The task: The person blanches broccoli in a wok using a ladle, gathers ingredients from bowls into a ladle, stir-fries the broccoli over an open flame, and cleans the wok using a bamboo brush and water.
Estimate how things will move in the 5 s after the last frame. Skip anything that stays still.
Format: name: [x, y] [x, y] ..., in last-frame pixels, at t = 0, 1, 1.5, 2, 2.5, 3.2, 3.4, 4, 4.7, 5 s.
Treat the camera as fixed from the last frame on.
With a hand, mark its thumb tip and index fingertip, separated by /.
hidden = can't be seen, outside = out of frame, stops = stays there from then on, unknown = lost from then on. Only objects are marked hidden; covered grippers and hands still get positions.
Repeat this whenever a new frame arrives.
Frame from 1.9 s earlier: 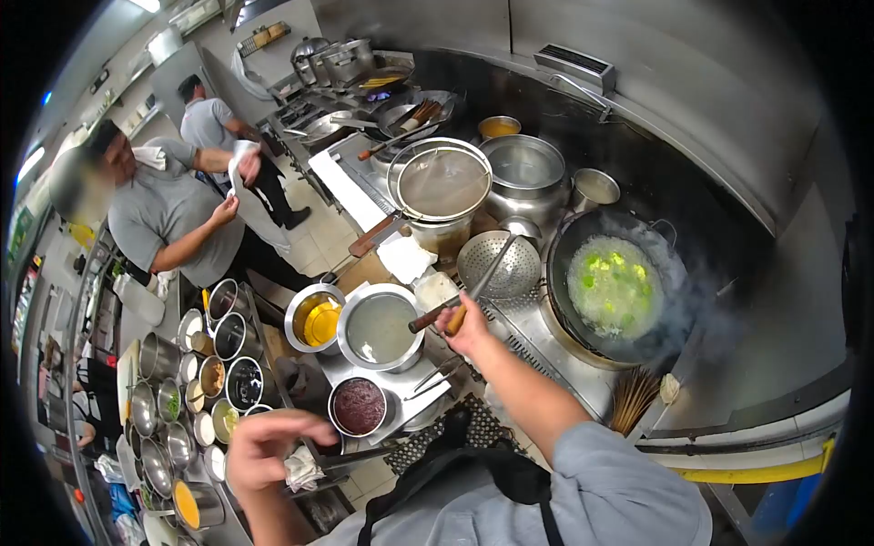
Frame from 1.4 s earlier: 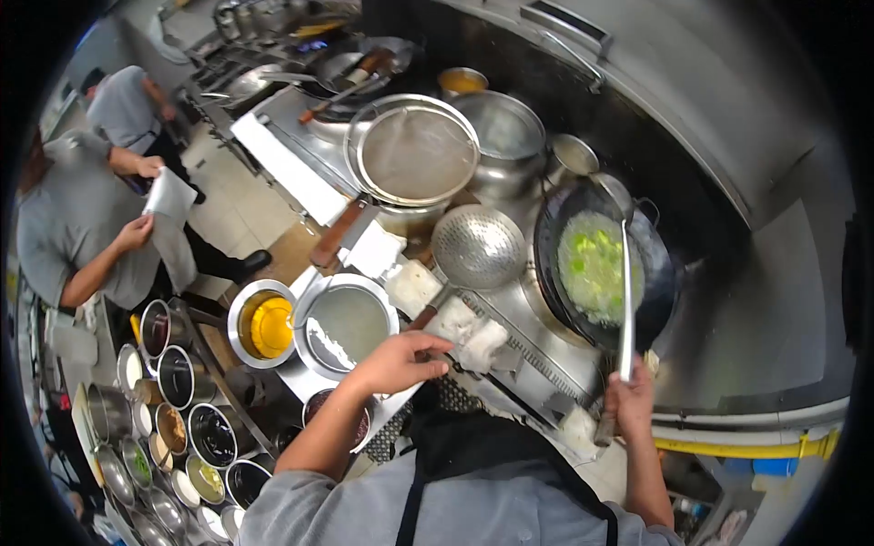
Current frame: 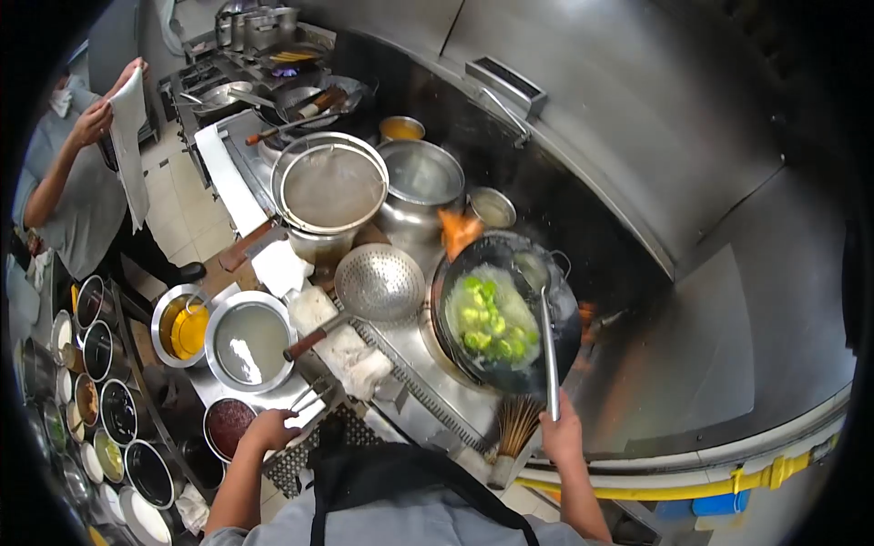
long steel ladle with wooden grip: [548, 341] [457, 171] [422, 206] [446, 315] [464, 335] [558, 362] [528, 368] [546, 424] [550, 393] [560, 403]
left hand: [300, 434]/[295, 417] [268, 363]/[263, 361] [335, 331]/[343, 340] [366, 341]/[367, 348] [352, 363]/[343, 369] [327, 349]/[339, 358] [309, 340]/[328, 361] [314, 420]/[324, 434] [294, 464]/[297, 472] [296, 457]/[295, 464]
right hand: [548, 410]/[563, 384] [489, 227]/[494, 196] [445, 220]/[440, 226] [447, 343]/[452, 352] [454, 403]/[461, 380] [530, 399]/[541, 390] [521, 400]/[520, 399] [549, 490]/[560, 462] [532, 425]/[536, 422] [549, 478]/[558, 457]

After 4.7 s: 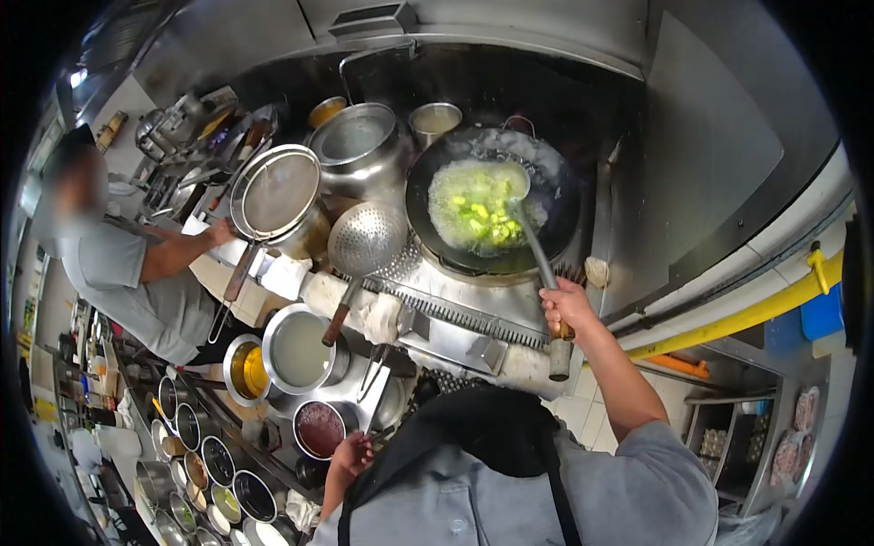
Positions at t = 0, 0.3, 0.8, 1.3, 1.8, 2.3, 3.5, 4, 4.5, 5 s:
long steel ladle with wooden grip: [534, 248] [549, 254] [537, 252] [542, 232] [518, 252] [535, 219] [521, 260] [535, 231] [525, 260] [525, 260]
off-white kitchen cloth: [381, 318] [381, 318] [381, 318] [381, 318] [381, 318] [381, 318] [381, 318] [381, 318] [374, 317] [391, 296]
left hand: [362, 431]/[367, 438] [364, 424]/[366, 431] [372, 425]/[370, 432] [366, 459]/[368, 458] [365, 422]/[366, 427] [363, 434]/[365, 434] [371, 425]/[370, 434] [384, 459]/[388, 461] [401, 514]/[405, 515] outside
right hand: [542, 293]/[547, 288] [584, 347]/[586, 318] [587, 322]/[582, 288] [540, 279]/[545, 267] [549, 352]/[560, 312] [558, 282]/[563, 249] [560, 332]/[562, 298] [558, 288]/[563, 249] [384, 350]/[382, 329] [372, 303]/[378, 296]

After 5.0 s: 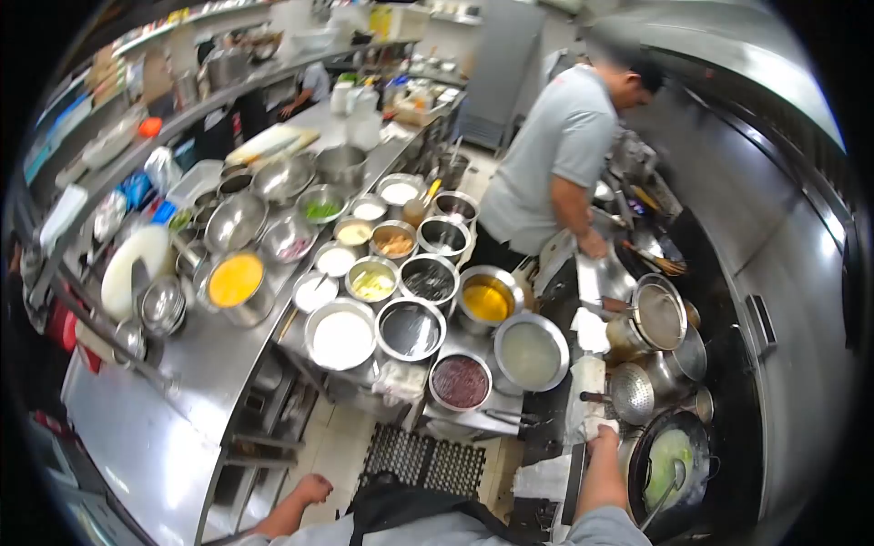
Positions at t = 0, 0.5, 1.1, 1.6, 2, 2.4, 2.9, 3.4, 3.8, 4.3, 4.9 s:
off-white kitchen cloth: [597, 427] [563, 441] [489, 517] [480, 496] [454, 497] [453, 508] [468, 524] [465, 516] [355, 456] [374, 511] [373, 522]
left hand: [332, 489]/[329, 493] [403, 464]/[420, 472] [476, 511]/[502, 504] [418, 493]/[434, 496] [380, 485]/[396, 490] [441, 493]/[463, 499] [459, 528]/[459, 523] [464, 506]/[469, 511] [353, 444]/[374, 430] [377, 493]/[390, 498] [368, 502]/[384, 507]
right hand: [603, 418]/[602, 420] [584, 449]/[576, 432] [525, 511]/[535, 494] [554, 474]/[554, 474] [535, 474]/[529, 472] [452, 511]/[463, 501] [490, 534]/[485, 521] [466, 530]/[464, 520] [521, 522]/[516, 509] [507, 538]/[503, 537] [506, 533]/[505, 532]

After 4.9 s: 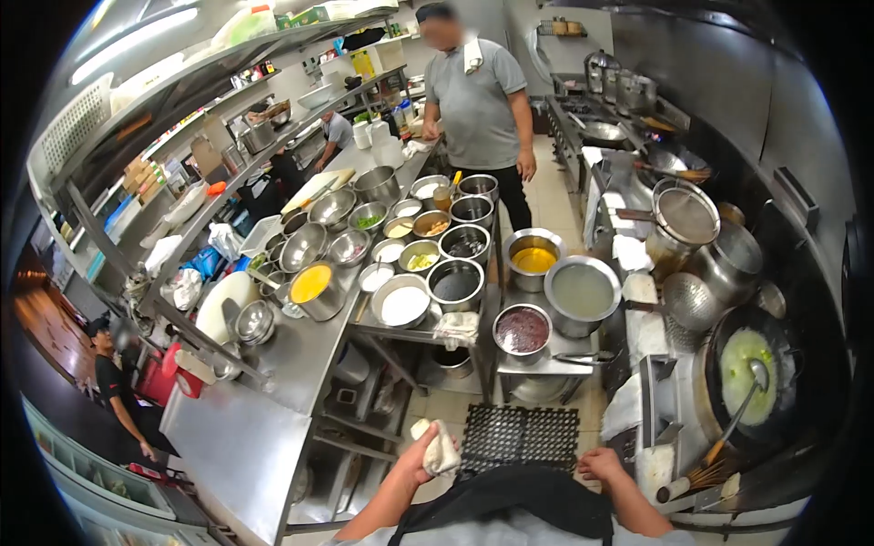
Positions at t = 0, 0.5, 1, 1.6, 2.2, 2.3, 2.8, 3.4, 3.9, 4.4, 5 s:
off-white kitchen cloth: [437, 446] [433, 423] [415, 400] [421, 420] [368, 506] [368, 510] [369, 530] [400, 450] [411, 431] [388, 456] [356, 472]
left hand: [429, 422]/[446, 429] [417, 414]/[439, 402] [402, 387]/[430, 379] [411, 413]/[433, 401] [366, 500]/[388, 503] [368, 506]/[389, 508] [379, 531]/[386, 531] [399, 447]/[418, 448] [410, 425]/[429, 429] [380, 447]/[401, 449] [360, 475]/[358, 470]
right hand: [580, 459]/[580, 460] [570, 458]/[570, 461] [570, 467]/[569, 470] [571, 474]/[577, 476] [585, 478]/[589, 484] [588, 473]/[594, 476] [583, 484]/[588, 481] [569, 489]/[573, 488] [570, 498]/[566, 489] [568, 489]/[564, 483] [526, 470]/[528, 470]

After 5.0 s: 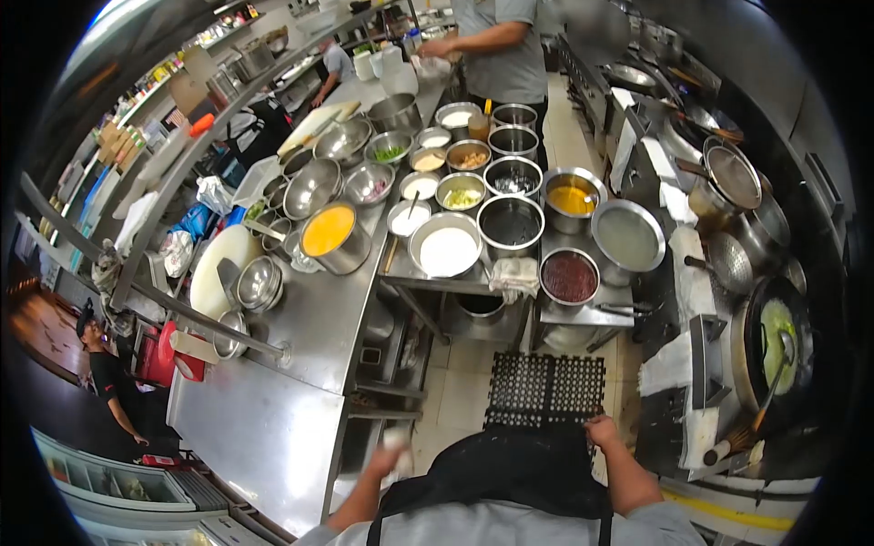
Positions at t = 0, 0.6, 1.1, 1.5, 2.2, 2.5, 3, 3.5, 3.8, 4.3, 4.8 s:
off-white kitchen cloth: [399, 450] [420, 381] [428, 397] [434, 407] [418, 478] [418, 471] [419, 484] [433, 424] [421, 451] [429, 475] [360, 395]
left hand: [406, 454]/[400, 447] [427, 393]/[420, 386] [405, 502]/[396, 507] [444, 408]/[431, 402] [424, 486]/[417, 486] [427, 470]/[418, 465] [425, 483]/[412, 483] [440, 431]/[427, 428] [430, 461]/[418, 458] [434, 475]/[420, 476] [355, 392]/[357, 388]
right hand: [582, 433]/[583, 432] [592, 438]/[596, 441] [594, 435]/[596, 438] [590, 422]/[592, 420] [554, 386]/[554, 387] [550, 375]/[552, 373] [598, 434]/[600, 430] [580, 405]/[582, 402] [586, 416]/[588, 412] [602, 423]/[607, 421] [588, 409]/[589, 409]

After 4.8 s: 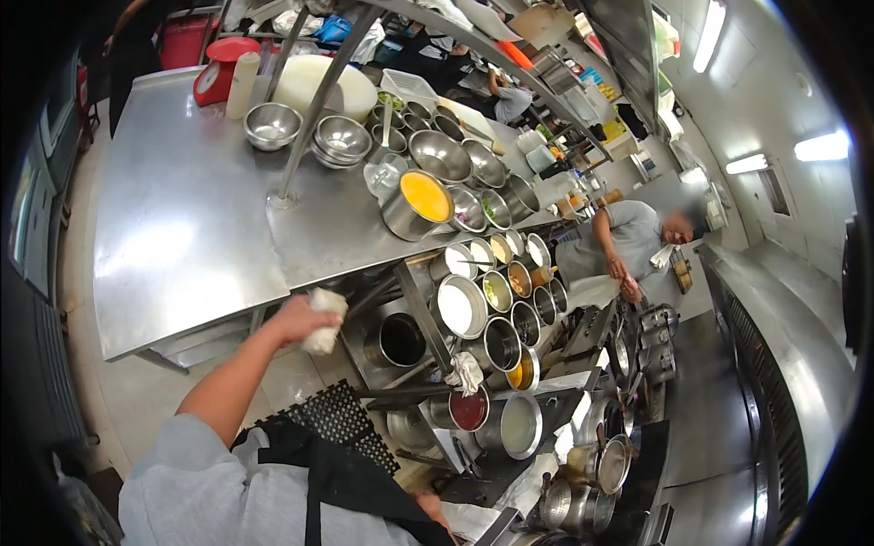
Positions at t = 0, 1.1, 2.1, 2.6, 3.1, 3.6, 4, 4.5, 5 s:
off-white kitchen cloth: [324, 321] [264, 275] [267, 272] [272, 264] [326, 303] [387, 342] [476, 437] [543, 468] [564, 461]
left hand: [329, 317]/[324, 312] [265, 251]/[275, 258] [270, 245]/[279, 258] [281, 249]/[287, 260] unknown
right hand: [410, 494]/[409, 494] [390, 501]/[388, 503] [375, 499]/[377, 502] [355, 512]/[358, 509] unknown

